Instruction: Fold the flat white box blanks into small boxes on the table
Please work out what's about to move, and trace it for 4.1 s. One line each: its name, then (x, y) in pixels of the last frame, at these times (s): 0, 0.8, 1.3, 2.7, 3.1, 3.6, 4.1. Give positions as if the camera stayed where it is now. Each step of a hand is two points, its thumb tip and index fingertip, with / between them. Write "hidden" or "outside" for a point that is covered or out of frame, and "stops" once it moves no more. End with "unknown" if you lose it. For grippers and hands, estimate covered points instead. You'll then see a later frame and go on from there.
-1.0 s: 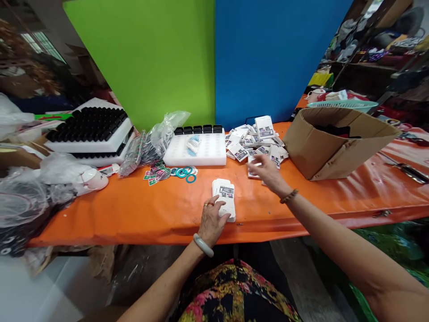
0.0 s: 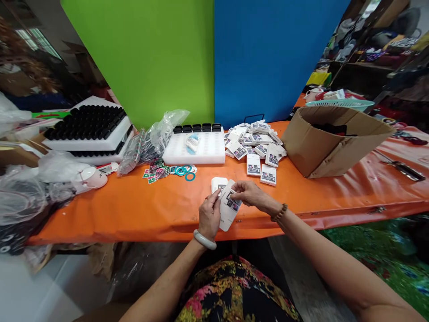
small white printed box: (229, 207) (237, 216) (238, 229) (242, 262) (244, 263) (247, 250) (254, 122)
small white printed box: (219, 186) (219, 186) (219, 186) (219, 186) (219, 186) (219, 186) (224, 196)
left hand: (218, 199)/(221, 189) (237, 208)/(238, 208) (235, 223)/(228, 206) (240, 246)/(238, 246) (242, 247)/(240, 250) (236, 233)/(234, 232) (221, 208)/(220, 196)
right hand: (231, 196)/(235, 194) (246, 209)/(251, 199) (247, 235)/(248, 223) (245, 248)/(245, 251) (246, 245)/(248, 251) (246, 233)/(250, 231) (233, 171)/(234, 169)

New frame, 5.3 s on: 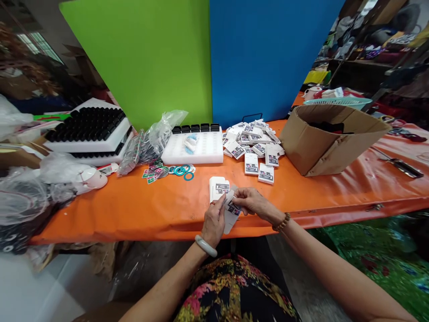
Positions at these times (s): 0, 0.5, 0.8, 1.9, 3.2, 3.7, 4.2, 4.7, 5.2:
small white printed box: (231, 211) (240, 222) (230, 215) (243, 256) (240, 257) (242, 260) (243, 182) hidden hidden
left hand: (224, 205)/(226, 193) (238, 213)/(243, 213) (227, 206)/(229, 209) (239, 243)/(240, 251) (236, 242)/(233, 244) (238, 248)/(235, 249) (218, 212)/(219, 206) (218, 210)/(216, 194) (217, 204)/(211, 187)
right hand: (231, 200)/(236, 202) (234, 209)/(235, 211) (233, 218)/(235, 210) (246, 246)/(253, 256) (244, 240)/(242, 247) (244, 256)/(242, 250) (248, 174)/(248, 172) (219, 188)/(218, 183) (223, 185)/(223, 182)

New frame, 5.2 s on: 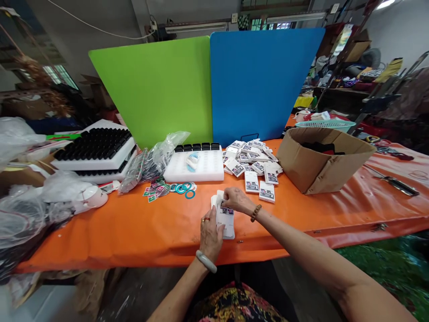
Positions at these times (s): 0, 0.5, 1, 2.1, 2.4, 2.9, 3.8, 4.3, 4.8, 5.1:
small white printed box: (226, 216) (237, 237) (228, 251) (269, 308) (263, 293) (250, 294) (248, 288) (257, 165) stops
left hand: (220, 224)/(214, 206) (232, 230)/(228, 215) (228, 236)/(231, 238) (255, 282)/(254, 288) (248, 272)/(242, 275) (239, 270)/(238, 276) (241, 270)/(236, 273) (221, 223)/(221, 215) (222, 228)/(222, 214) (219, 215)/(220, 203)
right hand: (226, 204)/(226, 201) (234, 221)/(240, 224) (236, 238)/(241, 224) (264, 290)/(269, 299) (255, 274)/(252, 260) (249, 271)/(245, 280) (241, 272)/(244, 278) (248, 174)/(250, 171) (224, 205)/(225, 200) (232, 205)/(233, 204)

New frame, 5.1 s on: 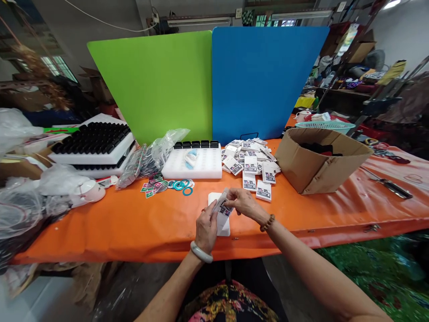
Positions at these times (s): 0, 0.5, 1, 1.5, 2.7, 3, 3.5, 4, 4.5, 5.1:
small white printed box: (223, 211) (234, 232) (226, 232) (233, 257) (238, 286) (238, 287) (238, 285) (235, 176) stops
small white printed box: (224, 227) (224, 227) (224, 227) (224, 227) (224, 227) (224, 227) (224, 227) (221, 212) (224, 214) (231, 236)
left hand: (215, 213)/(217, 201) (236, 231)/(232, 217) (226, 223)/(227, 229) (231, 251)/(226, 235) (233, 265)/(232, 263) (235, 262)/(232, 265) (234, 261)/(230, 264) (221, 226)/(224, 220) (216, 218)/(216, 204) (230, 229)/(224, 212)
right hand: (228, 204)/(230, 203) (234, 220)/(241, 224) (234, 234)/(239, 233) (240, 254)/(240, 237) (241, 264)/(242, 268) (240, 260)/(243, 266) (237, 263)/(241, 265) (227, 195)/(228, 192) (225, 204)/(227, 202) (230, 221)/(234, 221)

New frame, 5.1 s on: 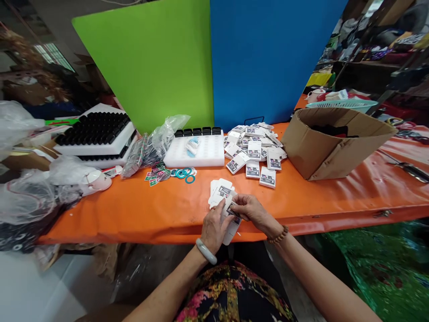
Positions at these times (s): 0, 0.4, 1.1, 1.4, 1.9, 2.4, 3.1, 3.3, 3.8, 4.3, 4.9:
small white printed box: (231, 221) (233, 220) (229, 233) (233, 254) (235, 258) (236, 263) (236, 268) (238, 254) hidden hidden hidden
small white printed box: (222, 193) (222, 193) (222, 193) (222, 193) (222, 193) (222, 193) (222, 193) (222, 193) (223, 196) (224, 199) (235, 221)
left hand: (230, 214)/(225, 198) (229, 213)/(234, 210) (226, 227)/(222, 211) (232, 247)/(231, 233) (232, 242)/(231, 241) (234, 248)/(233, 248) (236, 254)/(231, 256) (234, 233)/(233, 231) (224, 210)/(226, 200) (218, 200)/(219, 189) (235, 219)/(231, 202)
right hand: (230, 207)/(234, 207) (229, 210)/(229, 206) (235, 232)/(237, 214) (239, 250)/(238, 238) (238, 245)/(240, 237) (241, 248)/(239, 254) (237, 254)/(240, 259) (243, 232)/(247, 235) (228, 187)/(228, 184) (230, 190)/(232, 189) (234, 207)/(239, 209)

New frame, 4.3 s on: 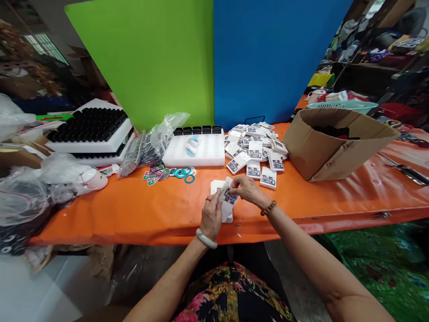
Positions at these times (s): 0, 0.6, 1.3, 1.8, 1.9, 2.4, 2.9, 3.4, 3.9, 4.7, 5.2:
small white printed box: (227, 201) (238, 224) (232, 225) (236, 255) (238, 260) (238, 264) (238, 271) (240, 275) (248, 190) hidden hidden
small white printed box: hidden (229, 201) (229, 201) (229, 201) (229, 201) (229, 201) (229, 201) (229, 201) (229, 201) (224, 202) (243, 221)
left hand: (220, 202)/(221, 190) (237, 221)/(233, 204) (227, 217)/(226, 213) (233, 252)/(230, 232) (235, 259)/(232, 244) (235, 248)/(231, 240) (234, 250)/(232, 250) (237, 256)/(232, 257) (224, 219)/(224, 210) (218, 209)/(215, 192) (230, 215)/(226, 198)
right hand: (232, 191)/(234, 191) (237, 210)/(241, 212) (237, 226)/(240, 228) (241, 249)/(241, 237) (242, 255)/(241, 247) (240, 249)/(242, 243) (240, 252)/(241, 256) (241, 254)/(244, 263) (262, 189)/(263, 189) (224, 188)/(223, 187) (234, 203)/(242, 203)

